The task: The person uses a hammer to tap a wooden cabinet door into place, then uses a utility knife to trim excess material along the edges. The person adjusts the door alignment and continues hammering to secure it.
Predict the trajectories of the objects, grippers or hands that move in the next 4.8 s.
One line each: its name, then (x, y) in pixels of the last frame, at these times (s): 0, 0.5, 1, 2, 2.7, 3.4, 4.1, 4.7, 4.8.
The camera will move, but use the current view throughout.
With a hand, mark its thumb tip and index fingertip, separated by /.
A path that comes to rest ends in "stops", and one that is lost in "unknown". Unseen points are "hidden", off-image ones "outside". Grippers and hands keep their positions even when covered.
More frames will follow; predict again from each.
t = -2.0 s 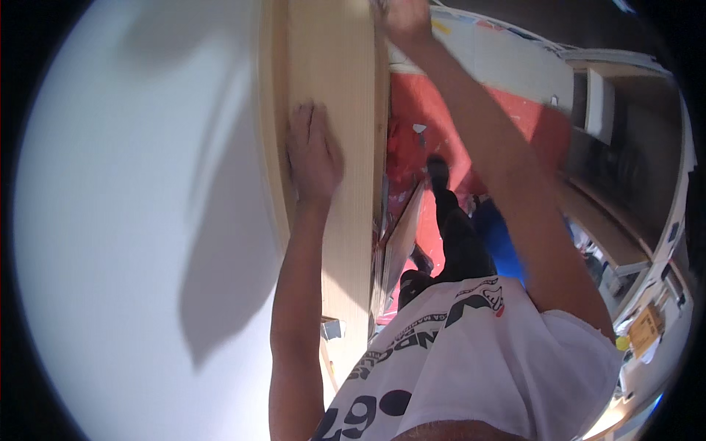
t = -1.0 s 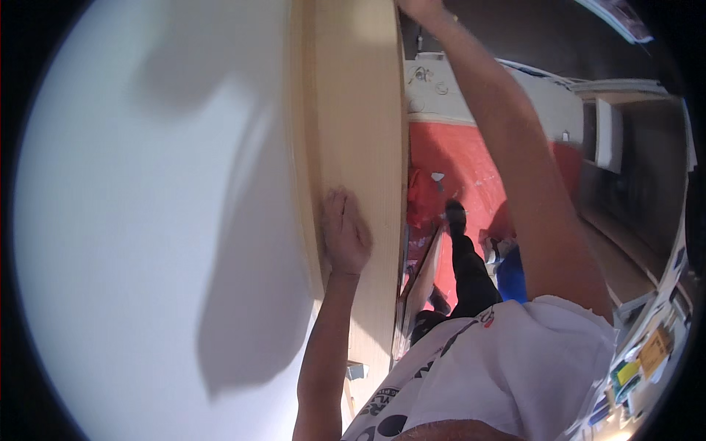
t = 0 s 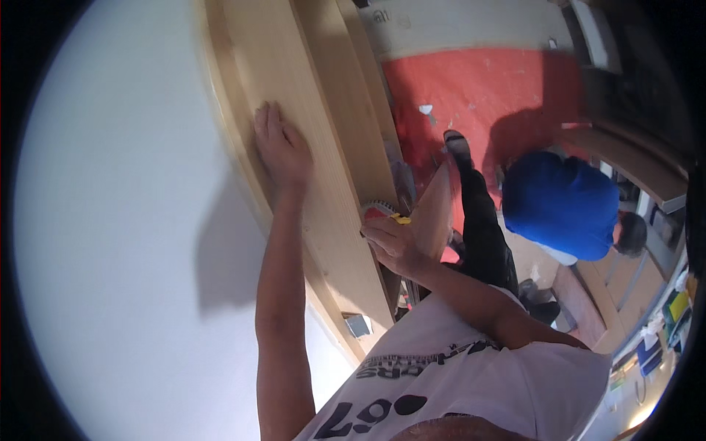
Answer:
yellow utility knife: (397, 219) outside outside outside (404, 196) (396, 194) (389, 192) (427, 321) (426, 321)
left hand: (283, 126)/(274, 106) (296, 116)/(286, 96) (295, 123)/(286, 101) (299, 121)/(289, 99) (288, 133)/(280, 115) (352, 269)/(344, 254) (344, 259)/(333, 247) (345, 256)/(336, 242) (344, 255)/(335, 241)
right hand: (370, 239)/(362, 224) outside outside outside (364, 206)/(356, 200) (352, 108)/(354, 105) (378, 200)/(371, 192) (406, 330)/(401, 328) (405, 327)/(400, 325)

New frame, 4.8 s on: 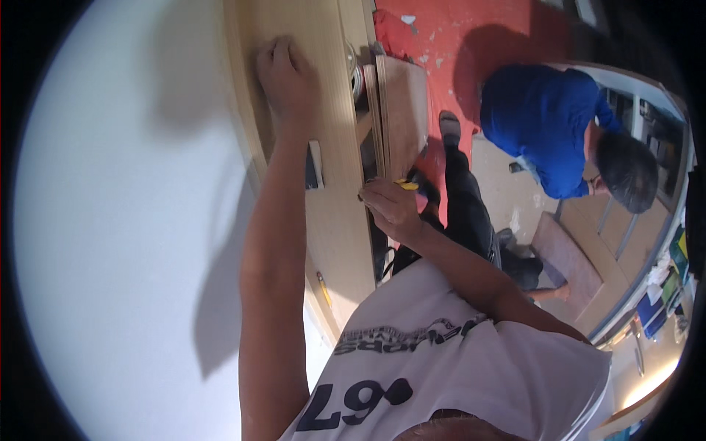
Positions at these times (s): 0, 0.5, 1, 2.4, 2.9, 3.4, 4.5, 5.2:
yellow utility knife: (400, 185) (404, 171) (409, 155) (452, 252) (473, 257) (456, 203) (399, 131) (397, 118)
left hand: (295, 49)/(287, 38) (301, 57)/(294, 43) (296, 49)/(289, 38) (349, 75)/(325, 43) (320, 22)/outside (386, 232)/(388, 212) (348, 289)/(348, 280) (343, 286)/(345, 276)
right hand: (368, 198)/(361, 187) outside (374, 166)/(363, 152) (435, 222)/(435, 222) (462, 228)/(458, 234) (449, 204)/(446, 203) (353, 89)/(356, 77) (379, 259)/(374, 253)

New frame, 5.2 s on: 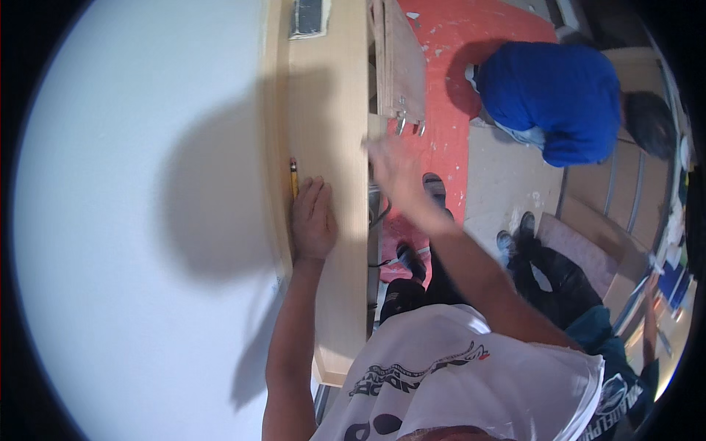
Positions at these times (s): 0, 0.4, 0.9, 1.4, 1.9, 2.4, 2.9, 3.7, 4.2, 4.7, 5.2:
yellow utility knife: (400, 21) (399, 18) (392, 15) (384, 13) (376, 11) (401, 278) (385, 10) hidden hidden (401, 214) (465, 280)
left hand: (321, 205)/(325, 186) (323, 211)/(326, 192) (321, 192)/(325, 177) (325, 201)/(329, 185) (326, 202)/(330, 184) (324, 192)/(327, 175) (327, 207)/(329, 186) (321, 200)/(324, 178) (321, 209)/(324, 186) (319, 203)/(325, 181) (358, 177)/(339, 147)
right hand: (373, 151)/(367, 143) outside (373, 227)/(365, 219) (368, 65)/(370, 62) (368, 15)/(368, 10) (376, 276)/(368, 271) (370, 8)/(373, 5) (375, 237)/(366, 229) outside (362, 222)/(358, 214) (462, 246)/(459, 250)

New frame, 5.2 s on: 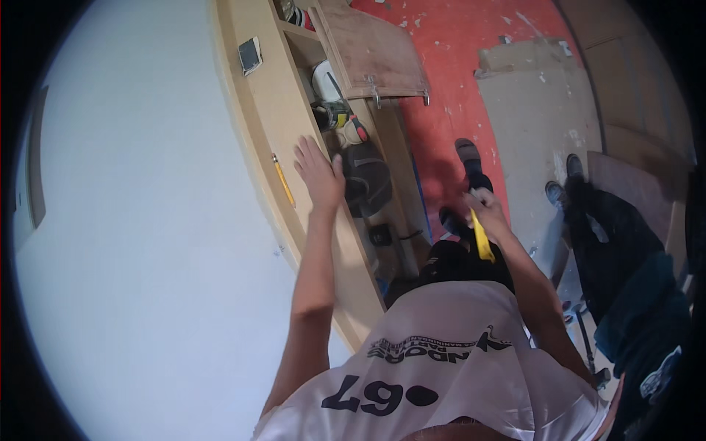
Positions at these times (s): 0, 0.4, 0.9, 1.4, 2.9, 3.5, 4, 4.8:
yellow utility knife: (480, 235) (489, 244) (505, 242) (506, 298) (516, 329) (501, 347) (486, 347) (483, 346)
left hand: (335, 155)/(308, 136) (288, 54)/(270, 37) (331, 148)/(313, 129) (383, 257)/(376, 237) (422, 307)/(399, 298) (442, 325)/(422, 305) (385, 317)/(369, 304) (399, 310)/(384, 294)
right hand: (466, 198)/(466, 203) (481, 214)/(477, 221) (506, 203)/(499, 205) (510, 274)/(504, 270) (513, 309)/(508, 308) (497, 329)/(493, 328) (482, 330)/(478, 330) (480, 329)/(476, 329)

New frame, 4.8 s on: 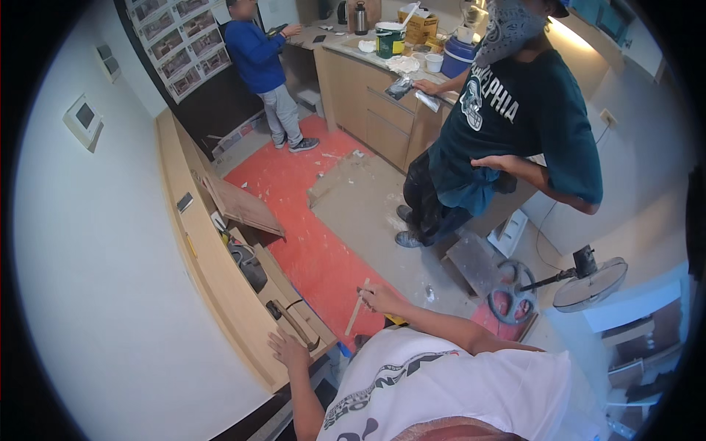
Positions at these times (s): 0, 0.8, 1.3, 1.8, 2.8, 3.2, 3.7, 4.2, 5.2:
yellow utility knife: (388, 315) (384, 315) (390, 317) (366, 293) (373, 303) (370, 308) (370, 307) (375, 310) (412, 311)
left hand: (299, 345)/(276, 330) (309, 341)/(282, 333) (84, 162)/(59, 145) unknown
right hand: (361, 294)/(363, 302) (359, 300)/(361, 305) (359, 301)/(360, 306) (367, 294)/(366, 299) (367, 306)/(366, 304) (364, 311)/(361, 309) (368, 310)/(365, 307) (371, 312)/(367, 310) (381, 322)/(379, 320)

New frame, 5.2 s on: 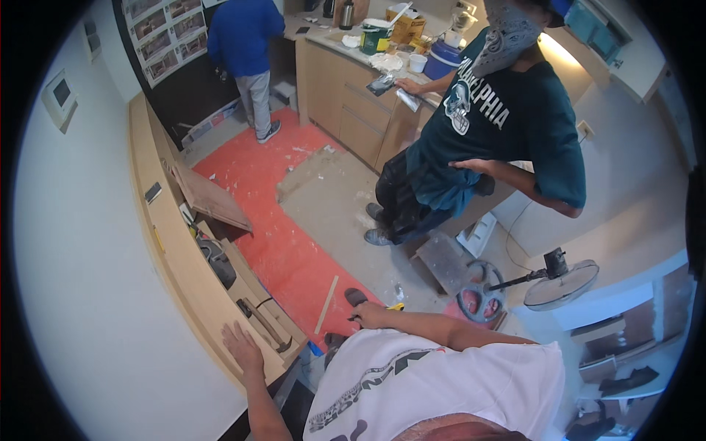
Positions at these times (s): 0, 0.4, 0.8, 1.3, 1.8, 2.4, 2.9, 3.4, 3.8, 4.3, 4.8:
yellow utility knife: (387, 309) (345, 305) (277, 266) (202, 221) (189, 215) (286, 339) (283, 317) (399, 280) (459, 255) (447, 233) (413, 307)
left hand: (246, 333)/(234, 322) (232, 321)/(220, 311) (228, 327)/(216, 318) (231, 330)/(219, 322) (229, 323)/(219, 316) (224, 306)/(214, 300) (228, 318)/(218, 309) (229, 329)/(218, 319) (224, 319)/(216, 316) stops
right hand: (356, 320)/(354, 318) (339, 310)/(336, 307) (270, 269)/(272, 270) (182, 207)/(183, 203) (183, 218)/(185, 214) (283, 342)/(279, 338) (276, 314)/(274, 315) (375, 268)/(375, 267) (468, 239)/(465, 237) (458, 217)/(451, 216) (401, 280)/(401, 282)

